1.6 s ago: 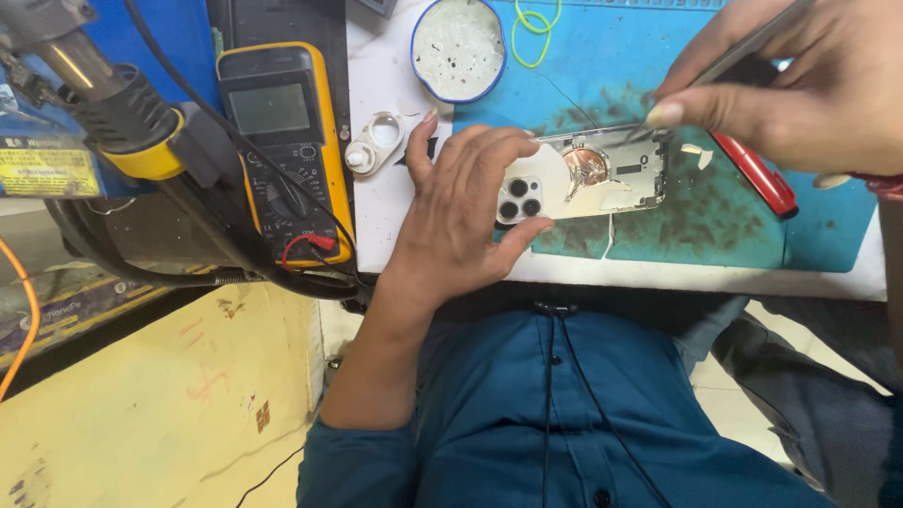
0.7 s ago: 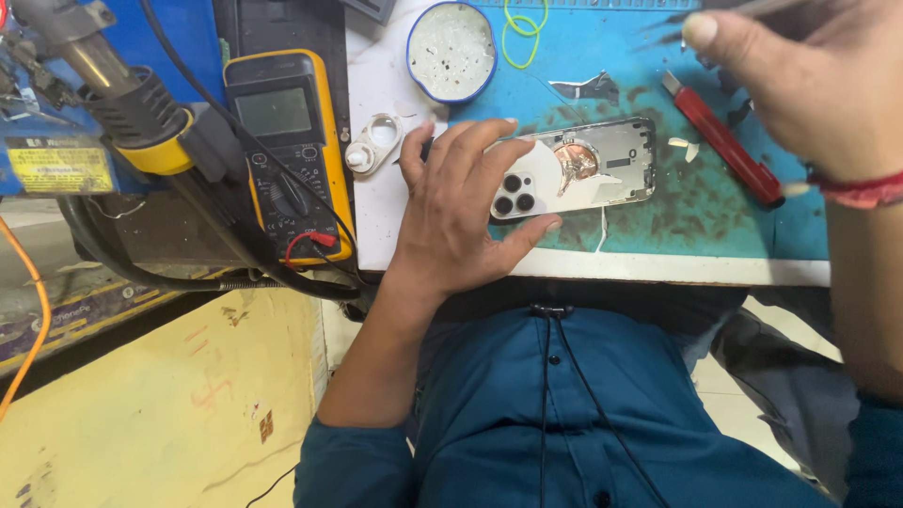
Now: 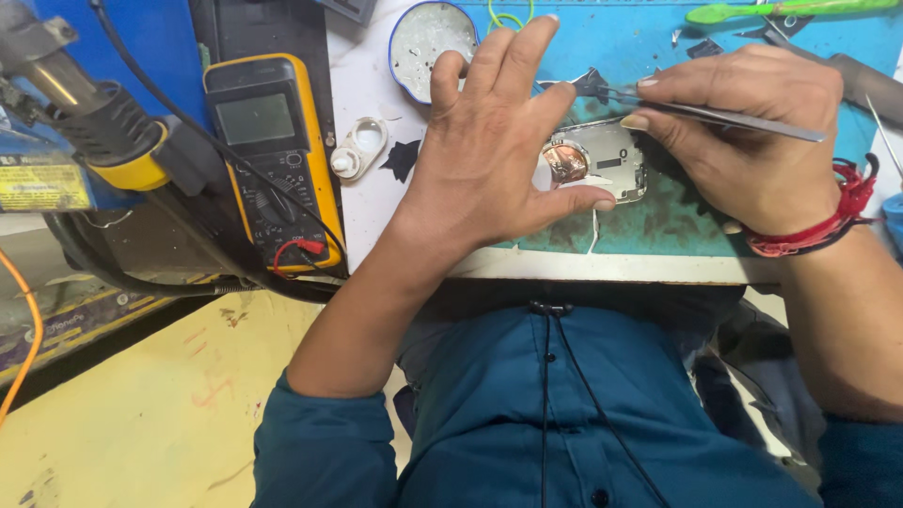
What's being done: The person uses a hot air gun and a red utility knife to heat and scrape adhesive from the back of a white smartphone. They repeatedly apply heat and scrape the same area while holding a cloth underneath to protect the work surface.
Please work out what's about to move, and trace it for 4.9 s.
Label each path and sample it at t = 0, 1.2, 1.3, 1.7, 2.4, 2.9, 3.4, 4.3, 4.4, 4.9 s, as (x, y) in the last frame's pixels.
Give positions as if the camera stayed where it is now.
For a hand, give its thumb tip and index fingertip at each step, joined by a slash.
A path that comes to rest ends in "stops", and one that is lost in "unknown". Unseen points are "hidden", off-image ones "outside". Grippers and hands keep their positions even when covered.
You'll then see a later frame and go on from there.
metal tweezers: (710, 114) (708, 119) (713, 115) (702, 125) (691, 139) (716, 101) (712, 44) (690, 165) (690, 160) (732, 141)
left hand: (612, 207)/(565, 97) (611, 194)/(569, 95) (607, 196)/(567, 99) (610, 194)/(567, 97) (611, 193)/(566, 96) (602, 198)/(573, 95) (605, 167)/(570, 88) (587, 163)/(562, 97) (585, 145)/(566, 91) (575, 114)/(580, 85)
right hand: (643, 119)/(660, 95) (641, 125)/(651, 102) (642, 120)/(649, 98) (631, 125)/(642, 102) (627, 132)/(633, 111) (648, 101)/(655, 92) (667, 73)/(673, 54) (637, 131)/(622, 116) (639, 123)/(624, 107) (659, 125)/(672, 86)

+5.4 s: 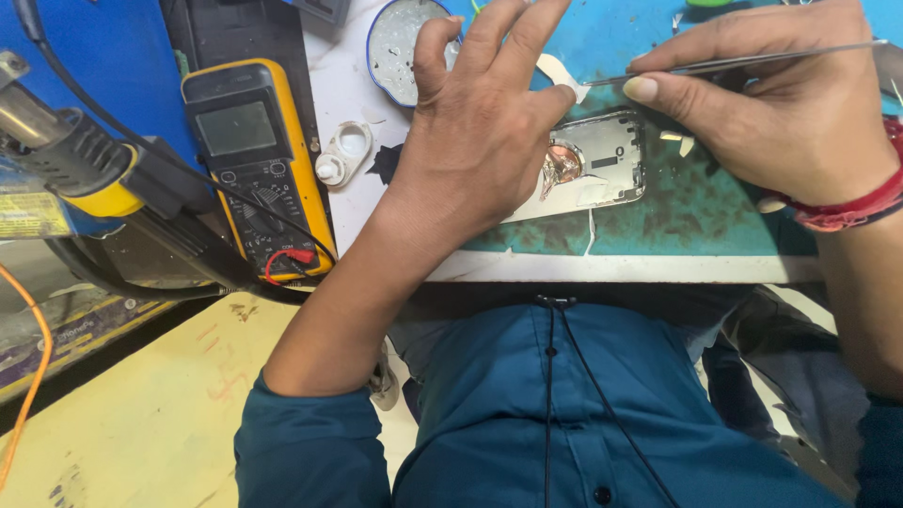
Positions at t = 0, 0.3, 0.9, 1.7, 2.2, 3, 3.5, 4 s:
metal tweezers: (731, 63) (730, 55) (727, 65) (765, 28) (866, 158) (848, 51) outside outside
curved white back-glass shard: (562, 76) (559, 71) (553, 77) (553, 77) (553, 77) (553, 77) (553, 77) (539, 92)
left hand: (539, 120)/(563, 94) (534, 120)/(557, 99) (550, 110)/(546, 95) (532, 74)/(547, 42) (524, 239)/(498, 245) (530, 245)/(505, 253) (534, 249)/(510, 258) (537, 249)/(512, 258)
right hand: (643, 89)/(648, 72) (634, 83)/(647, 64) (637, 78)/(640, 73) (726, 32)/(699, 43) (814, 163)/(780, 158) (838, 58)/(802, 78) outside outside

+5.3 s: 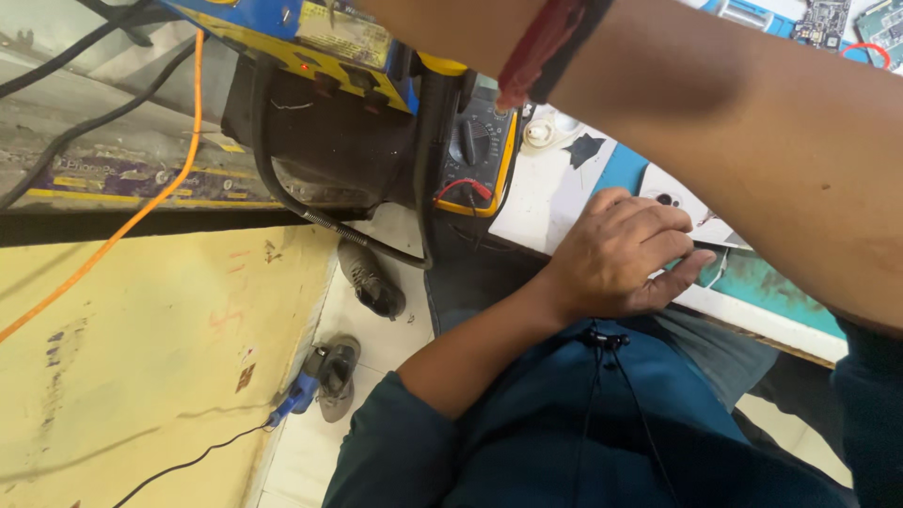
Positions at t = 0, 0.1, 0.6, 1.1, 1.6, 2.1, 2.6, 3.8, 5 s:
white smartphone with broken back: (694, 212) (694, 212) (694, 212) (694, 212) (694, 212) (694, 212) (715, 206) stops
red utility knife: (901, 216) (901, 216) (901, 216) (901, 216) (901, 216) (901, 216) (870, 223) (854, 230) (854, 230)
curved white back-glass shard: (369, 33) (332, 23) stops
small translucent grey strip: outside outside outside outside outside outside outside outside (776, 182)
left hand: (707, 262)/(684, 248) (704, 257)/(680, 245) (712, 257)/(690, 255) (701, 254)/(699, 242) (694, 256)/(701, 227) (719, 260)/(724, 198) (756, 277)/(739, 180) (731, 247)/(736, 141) (725, 253)/(733, 155)
right hand: (624, 4)/(633, 3) (630, 12)/(638, 10) outside/(886, 66) (899, 295)/outside outside (859, 246)/(898, 231) (859, 248)/(895, 231) outside (819, 205)/(821, 185)

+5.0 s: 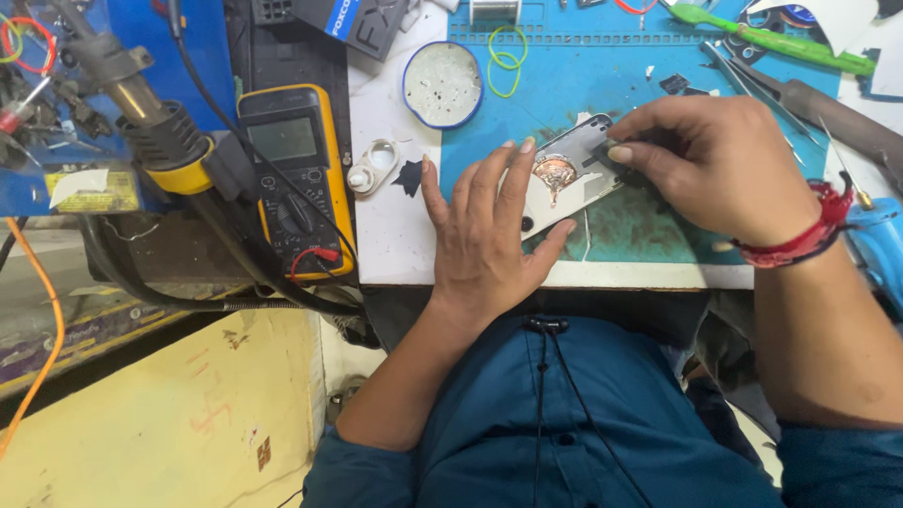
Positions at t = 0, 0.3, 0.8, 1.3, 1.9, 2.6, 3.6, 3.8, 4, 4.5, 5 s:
red utility knife: (695, 153) (695, 153) (695, 153) (695, 153) (695, 153) (695, 153) (695, 153) (695, 153) (695, 153) (704, 119) (654, 150)
hot air gun with yellow collar: (183, 172) (183, 172) (183, 172) (183, 172) (183, 172) (189, 171) (541, 203) (527, 227) (483, 204) outside outside
small translucent grey strip: (593, 145) (588, 153) (589, 152) (586, 152) (578, 132) (578, 132) (578, 132) (578, 132) (578, 132) hidden hidden
left hand: (567, 229)/(524, 147) (567, 230)/(527, 147) (569, 230)/(526, 149) (569, 229)/(525, 146) (571, 218)/(512, 138) (285, 276)/(241, 272) (516, 406)/(496, 375) (487, 364)/(441, 293) (406, 322)/(393, 253) outside outside/(609, 21)
right hand: (628, 157)/(624, 138) (624, 157)/(598, 147) (623, 157)/(587, 145) (620, 161)/(614, 141) (708, 162)/(724, 155) (597, 250)/(603, 243) (479, 291)/(436, 258) (469, 309)/(440, 270) (555, 258)/(556, 244) (703, 133)/(722, 125) (670, 152)/(671, 125)

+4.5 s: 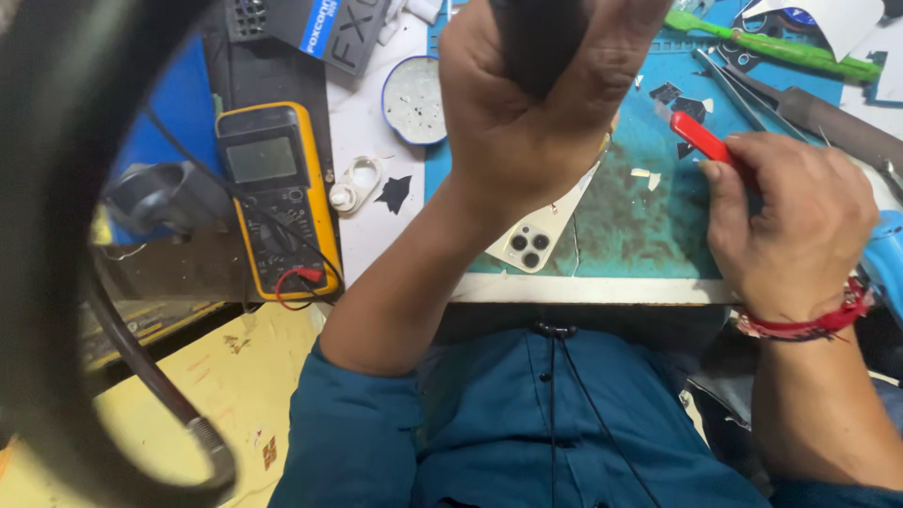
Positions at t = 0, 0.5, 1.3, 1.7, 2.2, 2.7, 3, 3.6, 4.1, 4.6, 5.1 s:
red utility knife: (713, 147) (657, 182) (652, 177) stops
hot air gun with yellow collar: (543, 42) (526, 40) (514, 46) (507, 47) (518, 52) (521, 53) (521, 56) (528, 63) (519, 68) (541, 75) (558, 81)
left hand: (646, 28)/(636, 62) (632, 12)/(589, 96) (618, 29)/(607, 66) (607, 26)/(570, 104) (616, 30)/(575, 100) (622, 21)/(582, 92) (619, 27)/(586, 92) (625, 42)/(594, 94) (616, 43)/(589, 98) (638, 57)/(625, 96) (655, 62)/(645, 104)
right hand: (708, 171)/(730, 164) (671, 195)/(672, 169) (670, 190)/(670, 166) (662, 192)/(664, 169) (668, 191)/(668, 167) stops

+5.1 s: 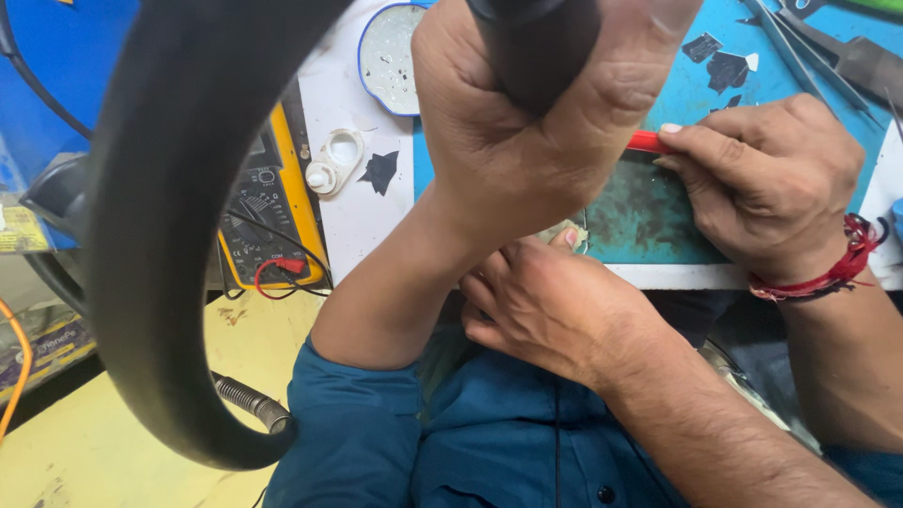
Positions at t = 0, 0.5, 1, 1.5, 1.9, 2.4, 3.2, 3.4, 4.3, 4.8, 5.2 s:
red utility knife: (649, 141) (661, 149) (657, 140) (653, 132) (624, 158) (631, 177) (709, 133) (725, 120) (735, 168) (742, 197) (728, 174)
hot air gun with yellow collar: (539, 49) (564, 60) (589, 71) (496, 60) (348, 389) outside hidden outside (28, 220) stops
left hand: (662, 22)/(647, 76) (680, 55)/(693, 43) (684, 79)/(693, 60) (523, 54)/(571, 72) outside/(190, 382) outside outside/(147, 403) outside/(18, 479) (170, 277)/(226, 225) (542, 238)/(467, 176) (490, 232)/(467, 152)
right hand: (672, 155)/(674, 139) (671, 149)/(673, 138) (686, 148)/(674, 136) (673, 147)/(680, 134) (645, 161)/(642, 148) (651, 189)/(646, 170) (706, 154)/(720, 125) (722, 157)/(732, 123) unknown

